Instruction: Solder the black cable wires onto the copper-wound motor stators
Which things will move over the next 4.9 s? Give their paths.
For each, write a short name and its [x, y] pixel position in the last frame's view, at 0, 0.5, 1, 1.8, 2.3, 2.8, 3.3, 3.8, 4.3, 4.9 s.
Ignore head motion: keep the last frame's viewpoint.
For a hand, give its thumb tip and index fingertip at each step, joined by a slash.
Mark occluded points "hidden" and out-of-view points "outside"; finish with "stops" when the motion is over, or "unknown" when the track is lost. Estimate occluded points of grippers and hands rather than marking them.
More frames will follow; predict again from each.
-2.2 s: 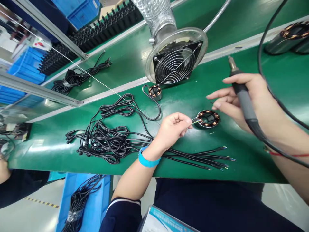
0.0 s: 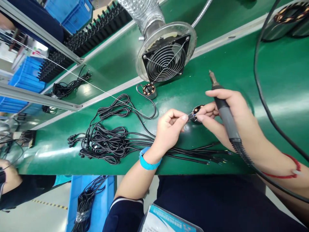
soldering iron: [225, 113] [224, 111] [223, 110] [247, 129] [245, 137] [244, 136] [244, 129] [227, 115] [227, 117] [218, 120]
bundled black power cable: [115, 112] [116, 112] [116, 111] [119, 111] [123, 110] [123, 110] [124, 111] [121, 111] [120, 109] [119, 110]
thin silver solder wire: [99, 90] [100, 82] [102, 82] [111, 86] [117, 89] [119, 91] [118, 90] [114, 88] [112, 85] [108, 84]
left hand: [194, 112]/[186, 121] [194, 118]/[193, 123] [185, 121]/[186, 126] [183, 119]/[186, 122] [184, 118]/[186, 122] [184, 118]/[187, 121] [184, 117]/[186, 121] [184, 117]/[187, 121] [185, 117]/[187, 121] [193, 119]/[193, 121]
right hand: [196, 116]/[205, 96] [195, 116]/[202, 96] [201, 118]/[199, 98] [229, 128]/[229, 125] [228, 134]/[229, 133] [226, 135]/[228, 136] [220, 131]/[222, 122] [201, 118]/[204, 95] [203, 117]/[204, 96] [197, 121]/[196, 103]

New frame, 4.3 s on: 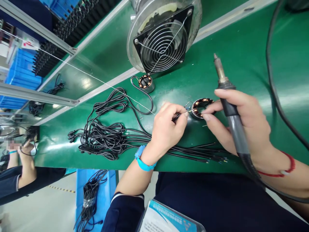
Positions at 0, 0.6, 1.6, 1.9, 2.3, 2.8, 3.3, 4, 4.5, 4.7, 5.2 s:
soldering iron: [232, 115] [222, 117] [223, 107] [233, 110] [265, 138] [255, 139] [253, 139] [250, 119] [238, 118] [256, 100] [242, 98]
thin silver solder wire: [99, 79] [93, 77] [98, 79] [99, 79] [104, 83] [108, 86] [108, 88] [107, 89] [105, 88] [104, 87] [101, 85]
left hand: [184, 114]/[185, 117] [192, 115]/[192, 117] [183, 114]/[187, 116] [186, 113]/[188, 115] [189, 111]/[190, 115] [189, 111]/[190, 114] [189, 109]/[190, 112] [189, 108]/[189, 112] [190, 108]/[189, 113] [189, 109]/[189, 113] [190, 111]/[190, 115]
right hand: [203, 113]/[206, 89] [197, 117]/[196, 98] [203, 108]/[193, 91] [207, 110]/[207, 86] [240, 133]/[239, 135] [235, 137]/[233, 130] [228, 137]/[227, 135] [223, 124]/[225, 99] [211, 111]/[201, 94] [220, 103]/[225, 73] [214, 97]/[211, 79]

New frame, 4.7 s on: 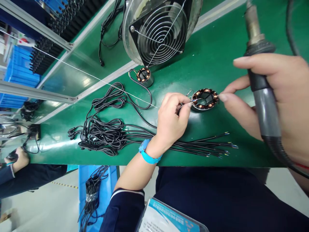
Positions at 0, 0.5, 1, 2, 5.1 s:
soldering iron: [262, 87] [245, 86] [227, 101] [217, 99] hidden
copper-wound motor stator: [205, 99] [203, 100] [201, 99] [195, 104] [134, 42]
bundled black power cable: [110, 103] [107, 104] [111, 97] [109, 93] [101, 99]
thin silver solder wire: [99, 79] [94, 77] [97, 61] [85, 68] hidden
left hand: [189, 101]/[189, 105] [190, 103]/[190, 107] [194, 102]/[195, 103] [184, 104]/[178, 108] [98, 107]/[101, 101]
right hand: [222, 93]/[227, 59] [215, 87]/[212, 68] [205, 102]/[198, 86] [201, 100]/[193, 85] unknown

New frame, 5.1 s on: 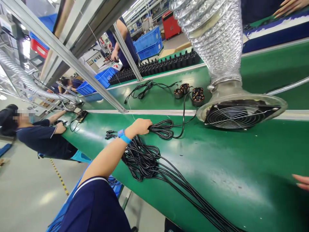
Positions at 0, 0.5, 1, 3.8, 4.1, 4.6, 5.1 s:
soldering iron: hidden hidden outside hidden outside outside [292, 180]
copper-wound motor stator: hidden hidden hidden outside outside outside [276, 192]
bundled black power cable: [159, 129] [134, 85] [140, 91] stops
bundled black power cable: hidden hidden [138, 144] [156, 135] [159, 138] [159, 139] [156, 138]
left hand: [147, 129]/[149, 125] [137, 80]/[139, 83] [200, 178]/[193, 177] [218, 188]/[216, 189] [230, 193]/[231, 190] [233, 159]/[232, 167] [226, 165]/[223, 167]

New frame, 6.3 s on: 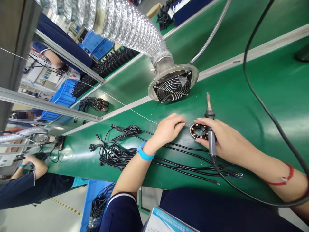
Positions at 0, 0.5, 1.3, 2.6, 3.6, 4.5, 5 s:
soldering iron: [211, 129] [210, 129] [221, 126] [229, 134] [251, 145] [246, 142] [238, 135]
copper-wound motor stator: [199, 131] [199, 131] [208, 126] [206, 125] [209, 125] stops
thin silver solder wire: [126, 106] [128, 107] [128, 113] [126, 99] [125, 116] [129, 117] [129, 117]
left hand: [182, 123]/[186, 125] [187, 126]/[187, 131] [193, 129]/[191, 131] [200, 137]/[196, 151] [192, 126]/[190, 131] stops
right hand: [196, 137]/[195, 121] [197, 137]/[194, 121] [209, 132]/[200, 116] [203, 136]/[206, 120] [231, 143]/[232, 141] [229, 140]/[231, 139] [222, 134]/[223, 130]

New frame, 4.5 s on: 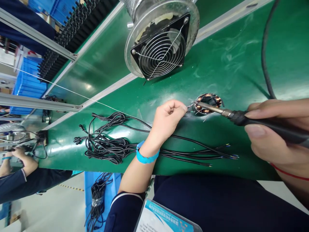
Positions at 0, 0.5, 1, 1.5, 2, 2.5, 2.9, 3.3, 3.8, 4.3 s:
soldering iron: [261, 124] [253, 116] [233, 109] [217, 109] [223, 109] [214, 103] [265, 130] [257, 136] [259, 131] [231, 111]
copper-wound motor stator: [208, 104] [208, 104] [207, 105] [201, 103] [202, 104] [203, 104] [207, 104] [207, 104] [207, 104] [204, 106]
thin silver solder wire: [99, 102] [100, 102] [96, 100] [88, 97] [87, 109] [93, 98] [98, 104] [102, 104] [104, 106] [99, 103]
right hand: [236, 122]/[238, 121] [227, 115]/[230, 110] [205, 107]/[200, 81] [197, 110]/[192, 90] [197, 109]/[195, 88] [197, 104]/[191, 85] [239, 130]/[239, 118] [233, 134]/[229, 126] [232, 131]/[231, 120] [206, 109]/[198, 88]

